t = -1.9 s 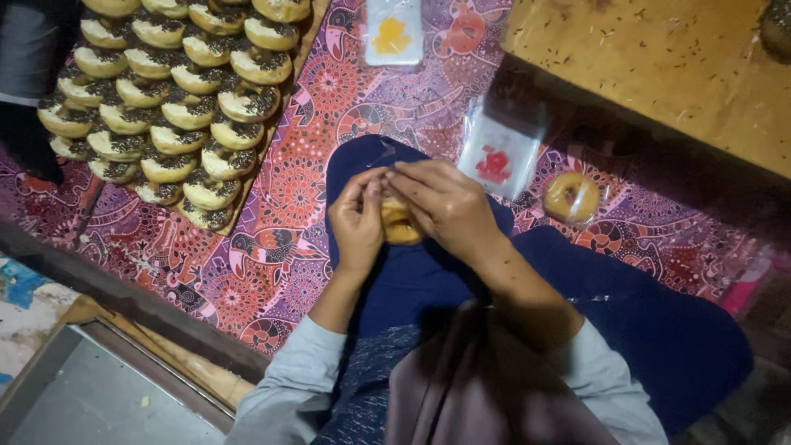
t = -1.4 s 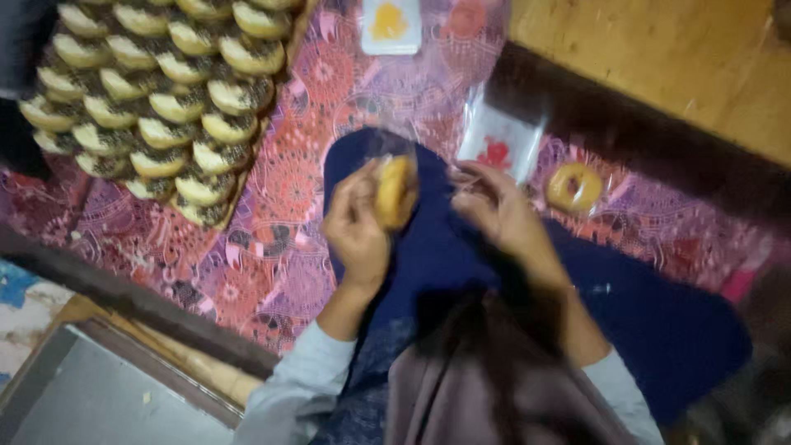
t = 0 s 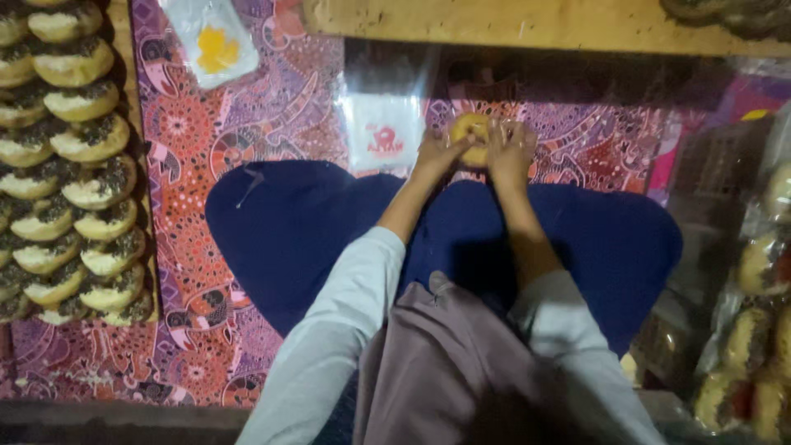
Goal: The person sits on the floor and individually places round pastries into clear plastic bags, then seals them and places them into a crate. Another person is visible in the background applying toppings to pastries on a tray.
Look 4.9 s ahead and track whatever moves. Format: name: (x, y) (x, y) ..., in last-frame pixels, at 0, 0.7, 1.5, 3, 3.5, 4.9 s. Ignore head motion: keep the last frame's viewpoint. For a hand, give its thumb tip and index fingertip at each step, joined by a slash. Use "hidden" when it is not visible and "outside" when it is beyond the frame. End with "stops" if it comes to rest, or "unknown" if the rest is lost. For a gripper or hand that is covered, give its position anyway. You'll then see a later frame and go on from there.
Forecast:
bagged ring donut: (472, 136) (612, 148) hidden hidden hidden hidden
bagged ring donut: (521, 155) (633, 163) hidden hidden hidden hidden
chocolate sprinkle and cream donut: hidden hidden hidden outside outside (308, 198)
clear plastic bag with red logo: hidden hidden (383, 136) outside outside (294, 193)
left hand: (468, 137)/(440, 125) (481, 123)/(470, 81) (384, 137)/(376, 122) outside (447, 51)/(365, 9) (279, 216)/(266, 204)
right hand: (497, 122)/(509, 122) (660, 154)/(643, 129) (424, 102)/(446, 75) (518, 32)/outside (403, 25)/outside (331, 222)/(311, 174)

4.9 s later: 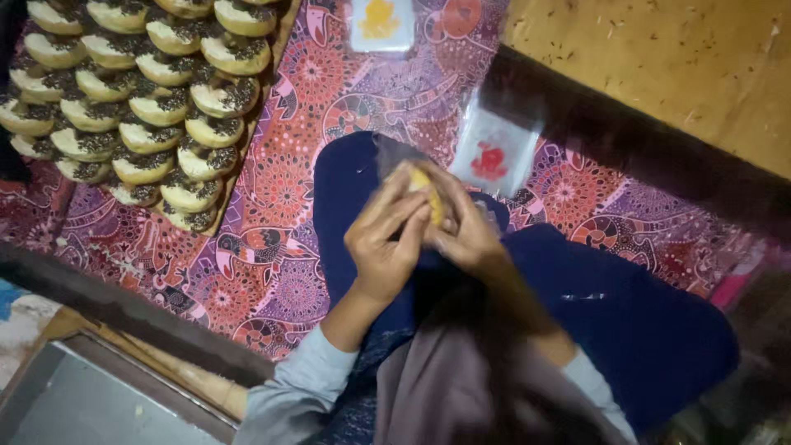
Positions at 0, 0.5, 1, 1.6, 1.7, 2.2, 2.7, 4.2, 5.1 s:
chocolate sprinkle and cream donut: (424, 195) (401, 156) (514, 180) (576, 212) stops
chocolate sprinkle and cream donut: hidden hidden hidden hidden hidden hidden hidden outside (556, 32)
clear plastic bag with red logo: (414, 185) (401, 156) (514, 180) (575, 213) stops
clear plastic bag with red logo: hidden hidden hidden (501, 171) (508, 169) (505, 169) (512, 178) outside (532, 14)
left hand: (404, 202)/(394, 184) (365, 184)/(370, 189) (487, 173)/(484, 162) (494, 152)/(500, 144) (494, 147)/(507, 126) (494, 152)/(505, 135) (502, 143)/(501, 144) outside (552, 92)/(521, 44)
right hand: (431, 227)/(432, 174) (454, 158)/(451, 165) (538, 180)/(542, 171) (537, 142)/(563, 148) (539, 145)/(561, 157) (560, 151)/(561, 153) (541, 158)/(567, 125) outside (525, 67)/outside

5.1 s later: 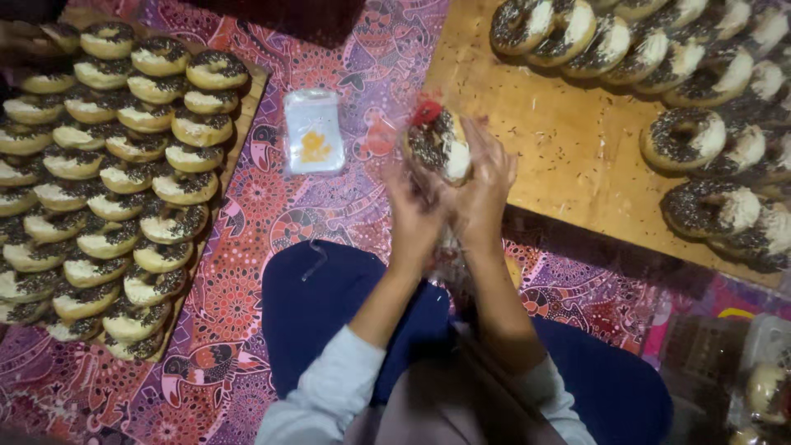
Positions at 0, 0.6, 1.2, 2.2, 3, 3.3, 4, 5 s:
chocolate sprinkle and cream donut: (438, 145) (371, 237) (328, 323) (334, 284) (336, 299) (435, 272) (502, 263) hidden
clear plastic bag with red logo: (418, 133) (371, 237) (328, 323) (331, 278) (336, 299) (435, 272) (502, 263) hidden
left hand: (445, 185)/(417, 153) (366, 263)/(366, 250) (311, 286)/(316, 279) (325, 303)/(330, 294) (307, 304)/(306, 324) (411, 288)/(406, 292) (507, 285)/(490, 243) (472, 243)/(467, 221)
right hand: (421, 169)/(461, 116) (379, 257)/(376, 227) (318, 291)/(299, 268) (367, 309)/(367, 267) (372, 289)/(382, 299) (458, 265)/(457, 263) (561, 276)/(550, 277) unknown

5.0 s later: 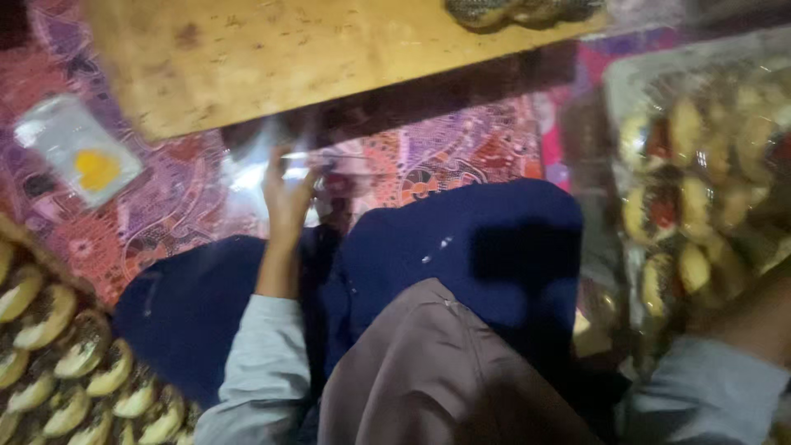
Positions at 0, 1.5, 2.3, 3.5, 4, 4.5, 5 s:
chocolate sprinkle and cream donut: (482, 10) (482, 10) (482, 10) (370, 168) (343, 165) (305, 145) (262, 182)
clear plastic bag with red logo: (324, 171) (360, 153) (398, 88) (291, 114) (277, 123) (226, 122) (209, 157)
left hand: (313, 170)/(294, 152) (336, 151)/(332, 142) (374, 61)/(349, 31) (235, 111)/(245, 89) (255, 115)/(254, 109) (278, 156)/(285, 127) (159, 187)/(168, 158)

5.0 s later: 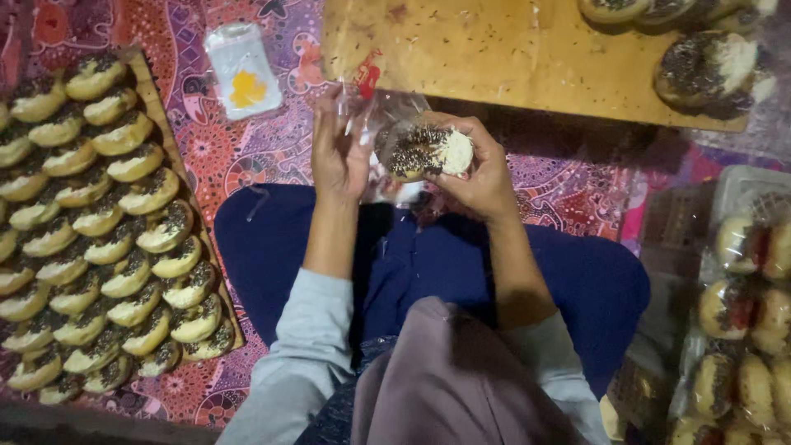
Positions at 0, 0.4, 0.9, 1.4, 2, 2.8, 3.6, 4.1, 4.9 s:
chocolate sprinkle and cream donut: (424, 151) (410, 149) (395, 132) (324, 211) (299, 278) (318, 251) (321, 218) (465, 202) hidden
clear plastic bag with red logo: (376, 111) (390, 125) (393, 125) (329, 210) (303, 266) (319, 245) (323, 218) (465, 203) hidden
clear plastic bag with red logo: hidden hidden hidden hidden hidden hidden hidden (403, 182) (431, 176)
left hand: (328, 117)/(342, 97) (370, 122)/(352, 106) (411, 189)/(404, 175) (333, 243)/(309, 226) (267, 242)/(271, 231) (265, 252)/(252, 237) (304, 241)/(306, 248) (393, 170)/(392, 157) (407, 159)/(405, 152)
right hand: (433, 180)/(442, 134) (413, 173)/(434, 129) (401, 160)/(423, 115) (348, 221)/(339, 207) (284, 261)/(287, 255) (328, 247)/(318, 222) (362, 208)/(370, 212) (469, 169)/(480, 155) (445, 160)/(444, 155)

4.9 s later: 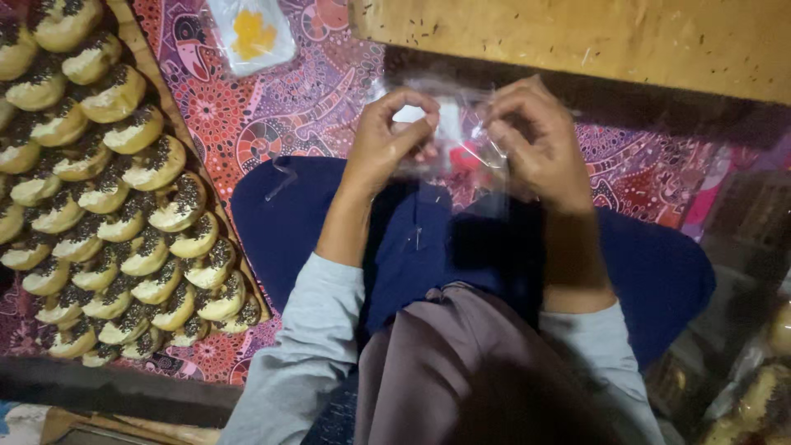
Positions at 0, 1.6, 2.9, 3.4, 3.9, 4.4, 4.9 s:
chocolate sprinkle and cream donut: hidden outside (299, 241) (308, 226) (328, 243) (338, 229) (485, 158)
clear plastic bag with red logo: (467, 148) outside (294, 228) (304, 222) (326, 238) (338, 229) (483, 159)
left hand: (438, 125)/(436, 116) outside (260, 211)/(270, 201) (272, 225)/(276, 216) (240, 220)/(275, 199) (295, 232)/(300, 246) (422, 162)/(417, 171)
right hand: (489, 130)/(487, 123) outside (300, 225)/(320, 215) (304, 170)/(298, 150) (349, 202)/(328, 201) (377, 196)/(386, 205) (509, 144)/(504, 142)

